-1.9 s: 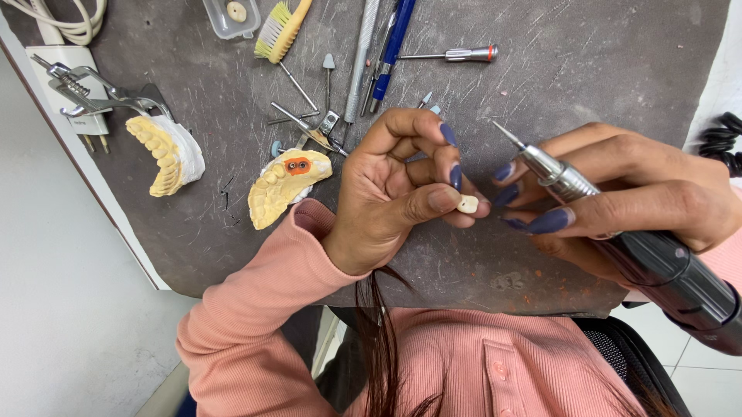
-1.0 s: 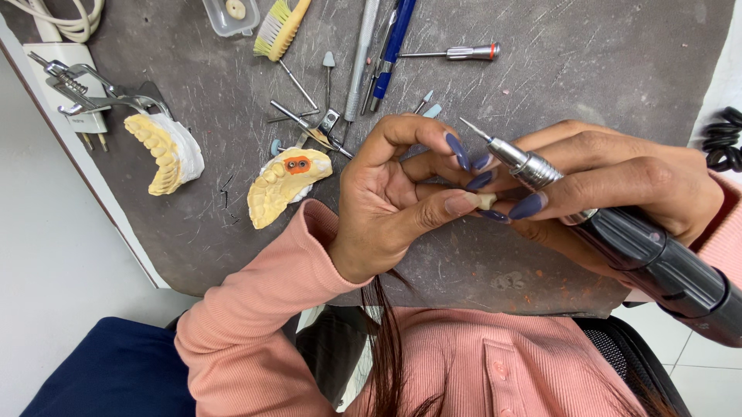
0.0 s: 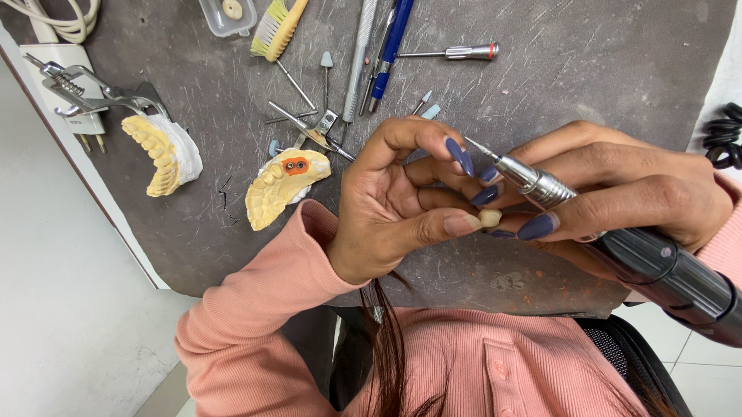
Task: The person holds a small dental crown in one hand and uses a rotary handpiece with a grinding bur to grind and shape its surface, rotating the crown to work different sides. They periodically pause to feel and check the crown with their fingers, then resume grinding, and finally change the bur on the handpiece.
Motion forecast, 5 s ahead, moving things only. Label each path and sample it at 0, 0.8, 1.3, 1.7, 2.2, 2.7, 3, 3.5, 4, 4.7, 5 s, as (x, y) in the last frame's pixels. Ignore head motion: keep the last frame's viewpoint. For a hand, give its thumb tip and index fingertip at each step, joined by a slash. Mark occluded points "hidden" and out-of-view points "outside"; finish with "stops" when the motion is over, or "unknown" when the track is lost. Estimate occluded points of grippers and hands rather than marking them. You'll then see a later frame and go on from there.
small ivory dental crown: (489, 218) (486, 215) (482, 151) stops
black and silver rotary handpiece: (626, 249) (626, 246) (708, 139) (558, 231) (574, 226) (563, 250) (597, 219) (672, 66) (714, 88) (695, 95) (696, 95)
thin pointed metal bur: (481, 148) (478, 142) (583, 66) (410, 77) (459, 141) (456, 165) (419, 230) hidden hidden hidden hidden
left hand: (463, 221)/(443, 162) (469, 220)/(447, 161) (490, 201)/(481, 154) (477, 191)/(518, 181) (503, 254)/(526, 224) (448, 223)/(509, 242) (344, 224)/(416, 218) (421, 81)/(466, 30) (421, 113)/(450, 63) (385, 99)/(433, 55) (398, 102)/(430, 65)
right hand: (546, 258)/(536, 238) (538, 245)/(535, 228) outside/(705, 50) (499, 270)/(583, 138) (579, 244)/(623, 197) (605, 305)/(584, 280) (638, 297)/(630, 268) (672, 206)/(656, 205) (686, 234)/(667, 223) (678, 241)/(654, 227) (677, 241)/(654, 228)

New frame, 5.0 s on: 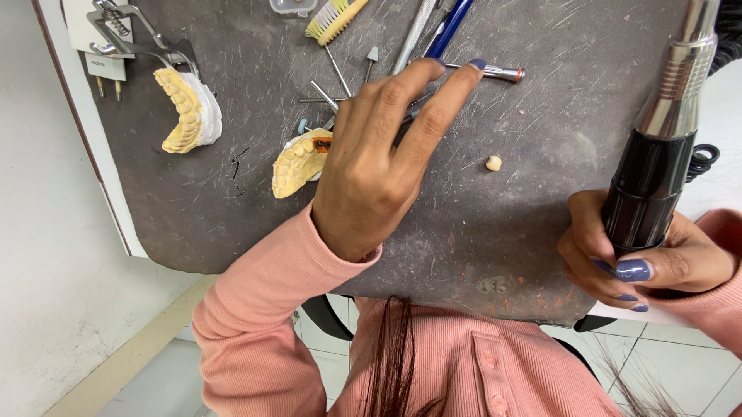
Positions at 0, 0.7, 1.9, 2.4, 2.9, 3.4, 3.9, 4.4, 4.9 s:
black and silver rotary handpiece: (657, 151) (646, 145) (541, 199) (548, 214) (556, 186) (542, 180) (520, 208) stops
bur with gray flame-shaped tip: hidden hidden (416, 128) (420, 125) (439, 140) stops
bur with light blue stone tip: (430, 124) (430, 124) (430, 124) (430, 124) (430, 124) (416, 118) (403, 112) (406, 117) (412, 117)
left hand: (416, 111)/(457, 81) (443, 106)/(499, 88) (384, 109)/(343, 92) (389, 98)/(344, 89) (394, 112)/(442, 78) (417, 112)/(422, 92) (370, 93)/(349, 75) (375, 95)/(352, 80) (396, 111)/(369, 85)
right hand: (633, 270)/(613, 258) (624, 267)/(604, 255) (569, 291)/(565, 268) (571, 305)/(562, 280) (571, 289)/(562, 266) (562, 285)/(559, 263) (547, 297)/(545, 272) stops

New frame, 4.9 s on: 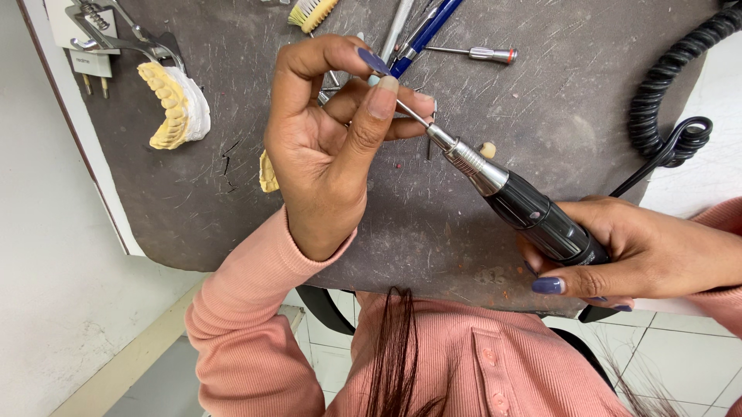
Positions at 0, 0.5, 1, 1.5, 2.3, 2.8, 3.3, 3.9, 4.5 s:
black and silver rotary handpiece: (517, 200) (524, 195) (527, 190) (527, 193) (517, 194) (516, 197) (510, 194) (571, 169) (617, 229)
bur with light blue stone tip: (402, 105) (424, 101) (431, 87) (426, 95) (402, 107) (398, 115) (407, 105) (382, 111) (433, 177)
left hand: (386, 99)/(358, 73) (379, 97)/(372, 59) (394, 106)/(409, 69) (493, 202)/(501, 106) (484, 206)/(468, 159) (487, 210)/(468, 163) (494, 197)/(475, 149) (434, 144)/(432, 121) (469, 192)/(474, 185)
right hand: (549, 289)/(544, 263) (553, 287)/(551, 262) (558, 286)/(552, 260) (558, 288)/(549, 261) (573, 234)/(537, 260) (575, 242)/(541, 260) (557, 263)/(519, 229) (593, 225)/(616, 173) (555, 330)/(519, 235)

